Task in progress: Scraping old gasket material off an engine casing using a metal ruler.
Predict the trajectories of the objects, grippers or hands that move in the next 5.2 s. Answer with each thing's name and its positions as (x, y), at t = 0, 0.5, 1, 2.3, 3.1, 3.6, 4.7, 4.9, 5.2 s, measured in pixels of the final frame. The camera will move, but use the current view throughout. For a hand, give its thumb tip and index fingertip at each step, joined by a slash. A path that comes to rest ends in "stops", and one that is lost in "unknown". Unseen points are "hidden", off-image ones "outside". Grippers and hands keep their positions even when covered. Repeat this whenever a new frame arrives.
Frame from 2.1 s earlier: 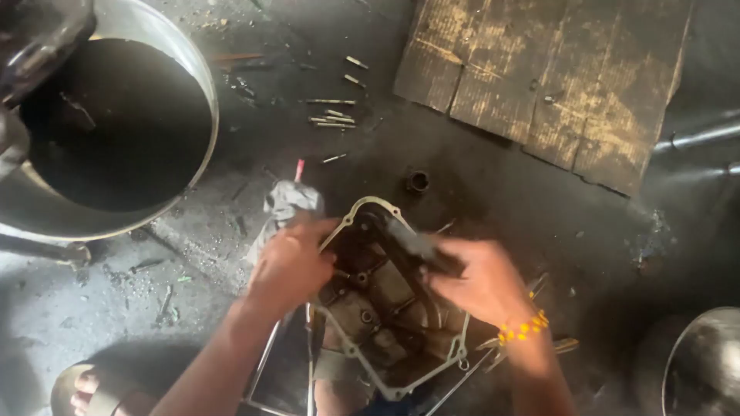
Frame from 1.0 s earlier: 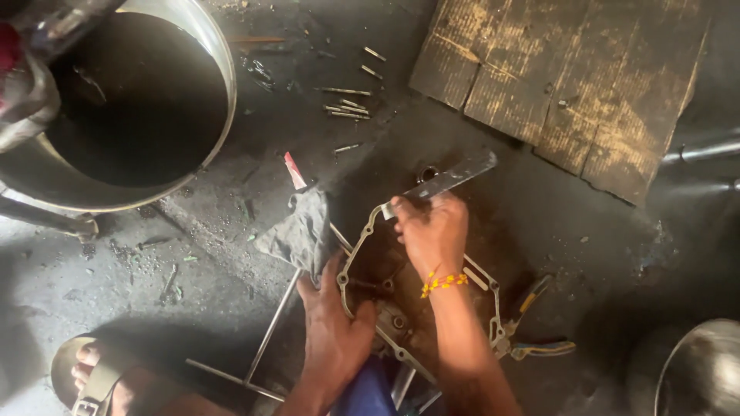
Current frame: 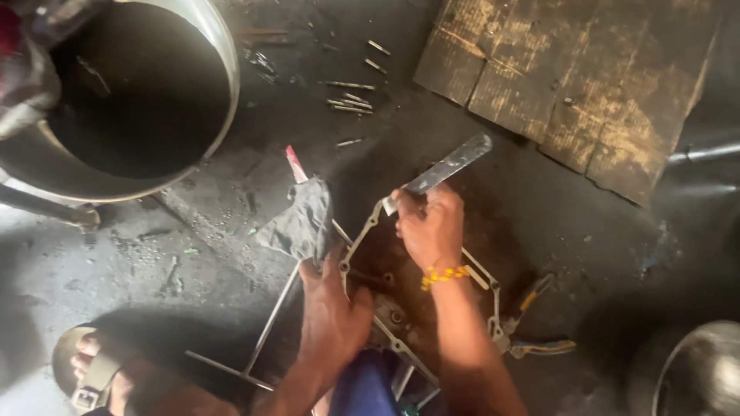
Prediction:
flat metal ruler-like blade: (439, 173) (444, 172) (438, 170) (424, 183) (440, 177) (437, 174) (439, 174) (449, 171) (452, 170)
right hand: (394, 194)/(399, 196) (398, 194)/(402, 198) (395, 194)/(401, 197) (381, 212)/(386, 209) (399, 199)/(403, 196) (395, 200)/(400, 195) (400, 190)/(404, 196) (409, 185)/(418, 201) (405, 188)/(413, 197)

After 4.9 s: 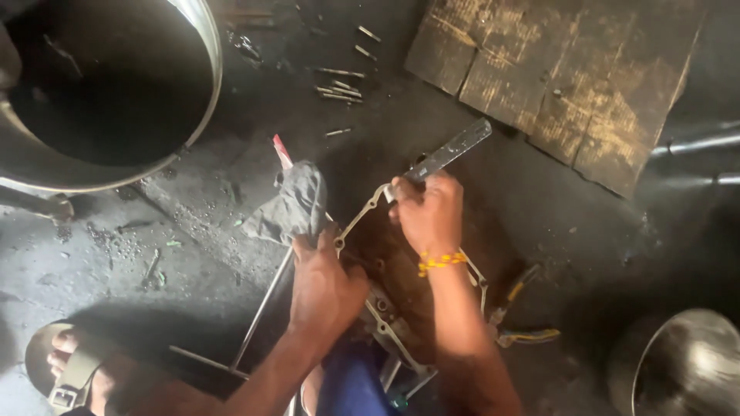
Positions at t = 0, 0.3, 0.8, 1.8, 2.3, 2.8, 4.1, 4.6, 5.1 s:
flat metal ruler-like blade: (439, 159) (443, 159) (441, 158) (429, 159) (428, 159) (416, 172) (408, 178) (407, 182) (407, 188)
right hand: (399, 173)/(408, 190) (395, 177)/(403, 186) (398, 176)/(404, 184) (387, 180)/(392, 183) (386, 182)/(390, 184) (373, 198)/(379, 197) (365, 206)/(375, 203) (360, 211)/(366, 203) (361, 213)/(371, 211)

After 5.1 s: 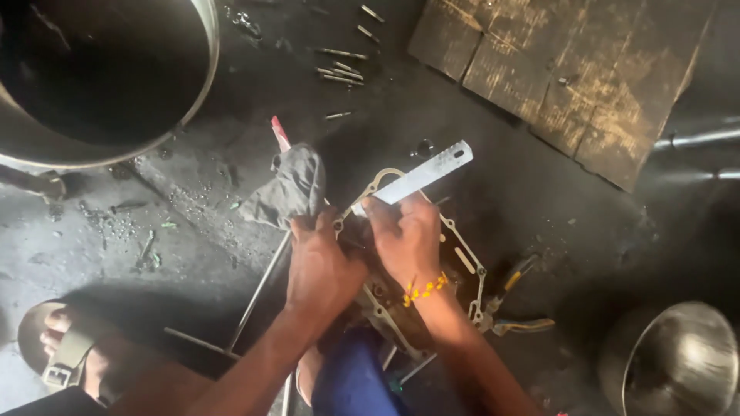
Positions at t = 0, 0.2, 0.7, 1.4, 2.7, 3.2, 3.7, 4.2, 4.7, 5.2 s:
flat metal ruler-like blade: (415, 179) (411, 180) (408, 179) (425, 167) (417, 163) (411, 166) (406, 166) (404, 168) (413, 160) (420, 157)
left hand: (350, 248)/(335, 210) (354, 245)/(335, 207) (359, 249)/(335, 203) (350, 250)/(331, 207) (360, 253)/(335, 203) (358, 248)/(335, 206) (365, 243)/(339, 202) (365, 238)/(338, 203) (351, 246)/(332, 203) (350, 245)/(328, 201)
right hand: (368, 203)/(377, 201) (367, 207)/(374, 201) (368, 202)/(373, 201) (379, 188)/(388, 189) (375, 196)/(378, 183) (367, 201)/(372, 182) (363, 202)/(368, 184) (362, 203)/(367, 181) (365, 198)/(368, 183) (367, 194)/(375, 179)

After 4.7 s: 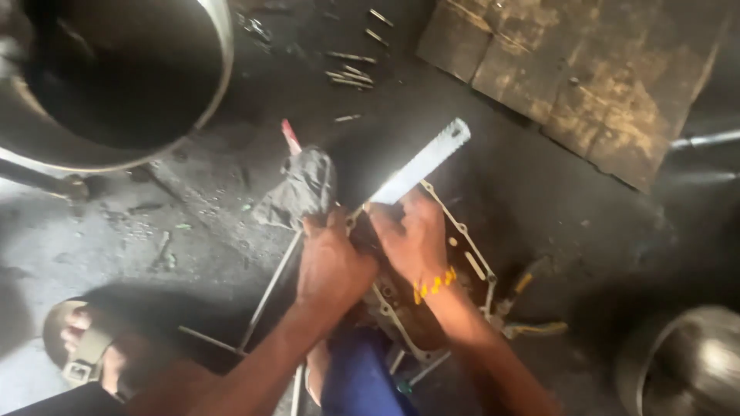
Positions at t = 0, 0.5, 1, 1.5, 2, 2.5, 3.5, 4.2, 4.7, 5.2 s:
flat metal ruler-like blade: (417, 165) (425, 161) (424, 166) (416, 166) (460, 166) (501, 223) (462, 196) (452, 212) (397, 165) (384, 151)
grey cloth rag: (301, 191) (301, 191) (301, 191) (301, 191) (301, 191) (325, 156) (341, 191) (308, 202) stops
left hand: (357, 250)/(337, 207) (355, 249)/(334, 205) (358, 249)/(342, 208) (358, 247)/(343, 208) (368, 252)/(339, 207) (373, 221)/(386, 187) (353, 193)/(360, 185) (301, 233)/(292, 226) (361, 272)/(334, 220) (358, 261)/(333, 226)
right hand: (371, 203)/(373, 188) (373, 198)/(380, 184) (373, 208)/(376, 193) (369, 202)/(373, 194) (389, 190)/(394, 184) (433, 221)/(434, 217) (410, 214)/(406, 205) (406, 247)/(408, 237) (357, 206)/(360, 206) (355, 191)/(365, 193)

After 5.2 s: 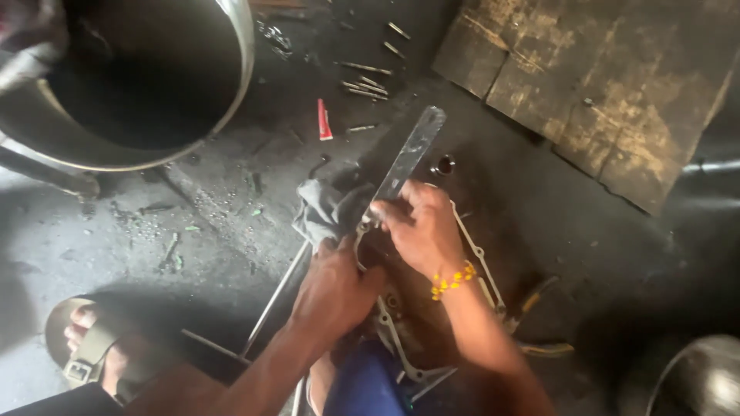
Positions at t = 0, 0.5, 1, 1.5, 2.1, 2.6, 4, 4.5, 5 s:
flat metal ruler-like blade: (406, 164) (365, 181) (451, 181) (421, 188) (416, 189) (417, 189) (428, 177) (425, 177) (426, 183)
left hand: (375, 273)/(351, 236) (384, 268)/(358, 242) (369, 250)/(342, 221) (403, 304)/(360, 226) (400, 304)/(366, 233) (403, 301)/(365, 243) (385, 280)/(360, 244) (385, 273)/(362, 247) (383, 274)/(360, 246)
right hand: (376, 203)/(386, 206) (374, 199)/(378, 177) (429, 208)/(426, 198) (385, 221)/(387, 216) (373, 230)/(375, 225) (375, 229)/(384, 226) (387, 212)/(394, 217) (380, 210)/(391, 217) (383, 215)/(396, 221)

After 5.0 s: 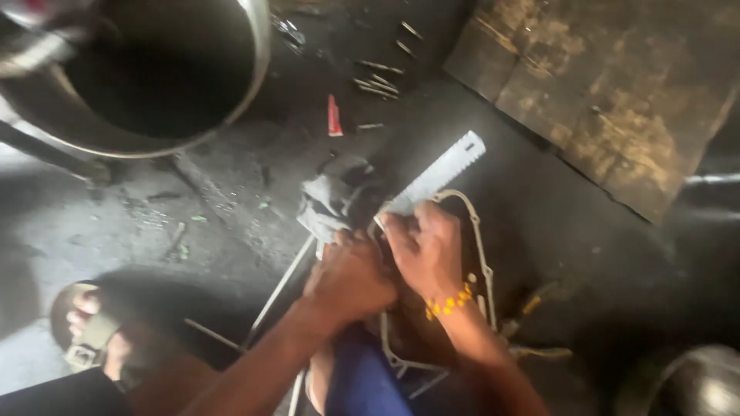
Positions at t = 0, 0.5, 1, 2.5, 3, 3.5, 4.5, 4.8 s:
flat metal ruler-like blade: (430, 180) (429, 183) (427, 179) (422, 179) (416, 172) (418, 171) (428, 175) (430, 173)
metal engine casing: (431, 283) (432, 281) (429, 279) (424, 280) (422, 279) (423, 278) (430, 283) (416, 291)
left hand: (383, 271)/(359, 242) (382, 272)/(359, 241) (386, 269)/(371, 239) (376, 268)/(352, 238) (377, 269)/(358, 240) (378, 271)/(356, 242) (386, 268)/(374, 249) (371, 265)/(363, 254)

